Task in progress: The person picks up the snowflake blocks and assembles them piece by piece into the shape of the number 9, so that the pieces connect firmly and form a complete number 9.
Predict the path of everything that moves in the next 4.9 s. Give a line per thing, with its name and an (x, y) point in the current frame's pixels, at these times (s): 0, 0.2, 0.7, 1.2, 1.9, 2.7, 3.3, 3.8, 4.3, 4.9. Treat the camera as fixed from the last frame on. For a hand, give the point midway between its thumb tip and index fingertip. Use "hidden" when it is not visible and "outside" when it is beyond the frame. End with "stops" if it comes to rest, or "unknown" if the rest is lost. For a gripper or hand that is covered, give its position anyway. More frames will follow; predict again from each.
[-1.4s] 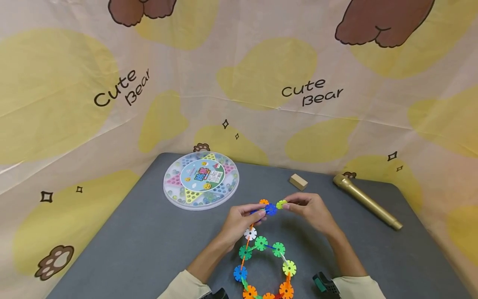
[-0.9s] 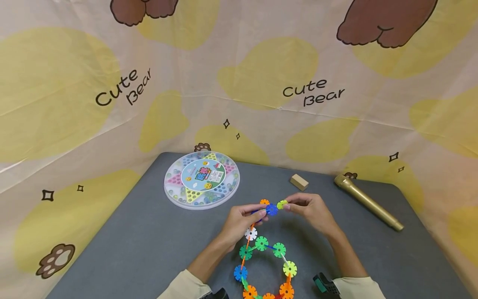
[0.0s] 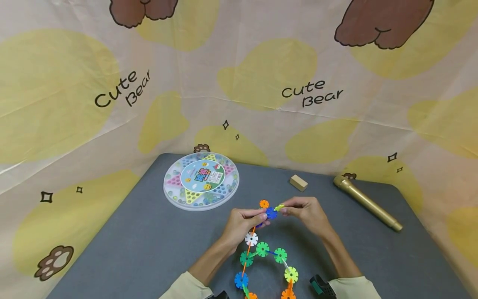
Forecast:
orange snowflake block: (264, 203) (264, 203) (264, 203) (264, 203) (264, 203) (265, 203) (273, 206) (283, 204) stops
left hand: (265, 214) (265, 213) (263, 210) (261, 208) (259, 206) (260, 208) stops
right hand: (278, 209) (278, 209) (276, 209) (274, 206) (263, 203) (262, 203) (272, 208) (281, 203) stops

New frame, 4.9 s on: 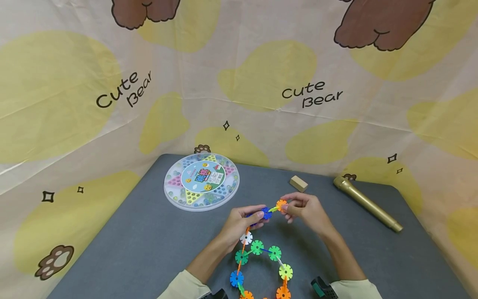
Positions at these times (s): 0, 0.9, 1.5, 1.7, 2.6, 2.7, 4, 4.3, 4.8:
right hand: (279, 204) (277, 204) (272, 208) (266, 208) (261, 214) (262, 215) (287, 201) stops

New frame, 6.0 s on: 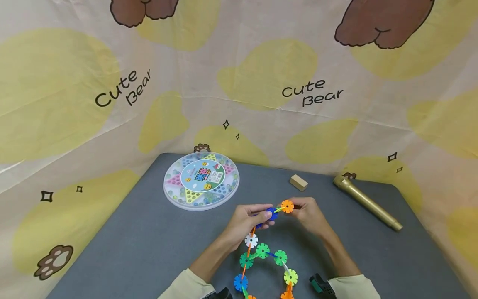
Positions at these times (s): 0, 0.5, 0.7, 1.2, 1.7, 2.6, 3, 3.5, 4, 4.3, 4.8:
multicolored snowflake block assembly: (263, 250) (259, 245) stops
green snowflake block: (297, 206) (293, 200) (293, 200) (290, 200) (289, 200) (290, 200) (291, 200) (289, 202) (287, 203) (288, 203) (291, 203)
right hand: (280, 208) (291, 202) (292, 201) (290, 200) (290, 200) (291, 200) (292, 200) (290, 203) stops

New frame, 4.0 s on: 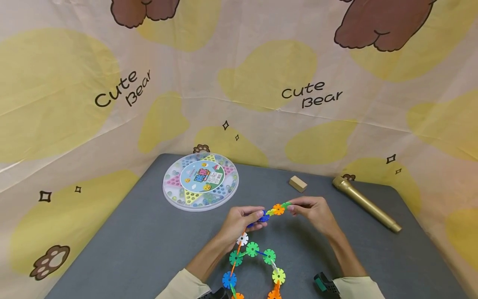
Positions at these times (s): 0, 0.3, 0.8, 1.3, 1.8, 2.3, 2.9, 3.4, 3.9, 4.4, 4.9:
multicolored snowflake block assembly: (252, 249) (252, 248) (255, 249) (256, 249) (256, 243) (256, 231) (262, 219) (262, 214) (261, 213) (259, 210) (257, 209)
yellow-green snowflake block: (270, 212) (272, 212) (274, 211) (275, 211) (278, 213) (281, 219) (281, 229) (279, 226) (277, 231) (274, 237) (273, 243)
orange snowflake block: (278, 209) (279, 209) (282, 209) (283, 209) (286, 211) (288, 218) (288, 223) (288, 227) (285, 232) (282, 238) (281, 244)
green snowflake block: (286, 204) (287, 204) (290, 204) (290, 204) (293, 207) (295, 215) (295, 222) (295, 228) (293, 233) (289, 238) (288, 245)
left hand: (261, 212) (262, 211) (259, 212) (242, 244) (238, 239) (241, 228) (239, 209) (244, 207) (247, 205) (245, 199) (242, 193)
right hand: (286, 207) (286, 208) (289, 207) (289, 207) (291, 210) (291, 215) (290, 225) (290, 230) (286, 235) (282, 240) (281, 245)

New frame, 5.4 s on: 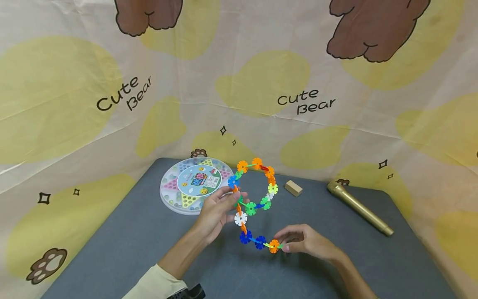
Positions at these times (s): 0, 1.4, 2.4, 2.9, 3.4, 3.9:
multicolored snowflake block assembly: (251, 208) (258, 208) (272, 202) (276, 205) (276, 210) (275, 216)
orange snowflake block: (274, 246) (271, 259) (264, 250) (261, 252) (257, 251) (254, 254)
green snowflake block: (282, 246) hidden (255, 252) (251, 254) (247, 255) (244, 257)
left hand: (236, 192) (251, 191) (259, 237) (259, 248) (257, 248) (256, 251)
right hand: (277, 242) (255, 208) (280, 193) (285, 196) (288, 203) (285, 202)

